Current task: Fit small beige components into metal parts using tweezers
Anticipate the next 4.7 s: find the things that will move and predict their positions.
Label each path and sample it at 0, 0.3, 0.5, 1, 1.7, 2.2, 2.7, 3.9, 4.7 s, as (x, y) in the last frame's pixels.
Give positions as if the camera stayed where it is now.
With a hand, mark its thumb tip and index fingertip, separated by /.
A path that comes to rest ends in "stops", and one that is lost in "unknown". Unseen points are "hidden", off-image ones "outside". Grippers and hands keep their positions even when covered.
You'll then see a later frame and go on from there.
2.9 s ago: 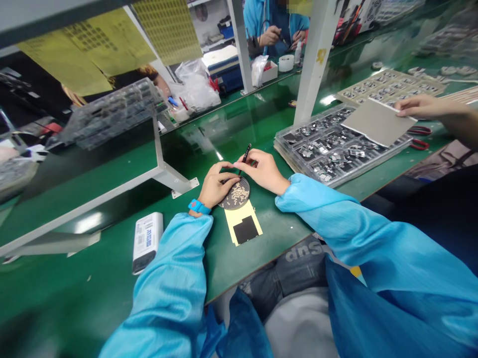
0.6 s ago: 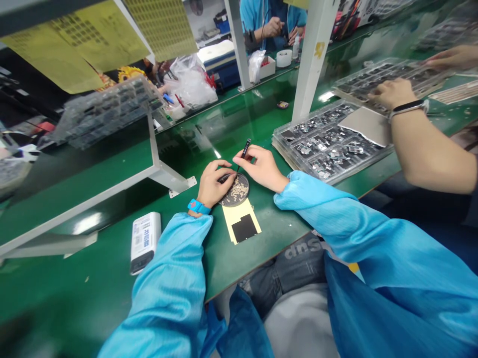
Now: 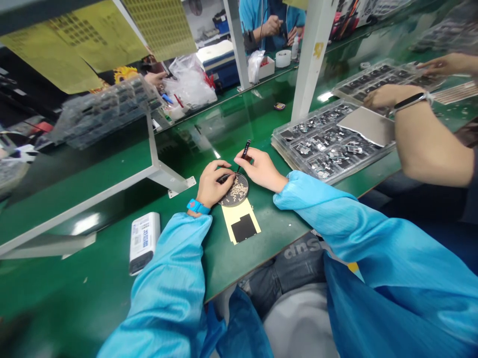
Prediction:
right hand: (236, 159)/(236, 161) (235, 159)/(235, 161) (234, 160)/(234, 162) (233, 161)/(234, 163) (230, 166)/(232, 167) (229, 164)/(232, 166) (228, 167)/(235, 172) (229, 168)/(231, 170) (228, 169)/(230, 171)

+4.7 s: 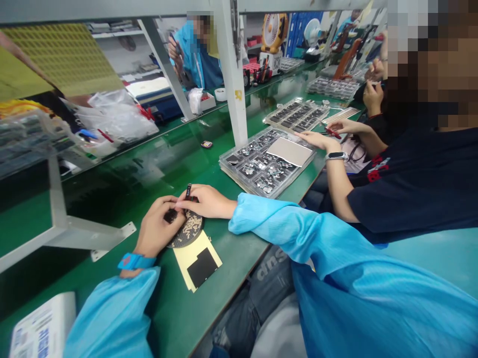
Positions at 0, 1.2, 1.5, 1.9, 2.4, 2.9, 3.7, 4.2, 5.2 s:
black tweezers: (187, 196) (184, 201) (183, 197) (185, 197) (192, 192) (192, 189) (191, 192) (192, 191) (191, 186)
left hand: (184, 212)/(182, 209) (164, 203)/(166, 204) (160, 202)/(163, 205) (164, 203)/(165, 205) (168, 203)/(168, 206) (164, 207)/(173, 205) (160, 199)/(165, 201) (161, 199)/(167, 200) (163, 199)/(170, 199)
right hand: (175, 205)/(179, 207) (175, 206)/(171, 206) (177, 202)/(172, 201) (176, 202)/(175, 200) (179, 196)/(178, 197) (176, 193)/(180, 193) (176, 197)/(176, 194) (176, 197)/(176, 194) (176, 188)/(182, 188)

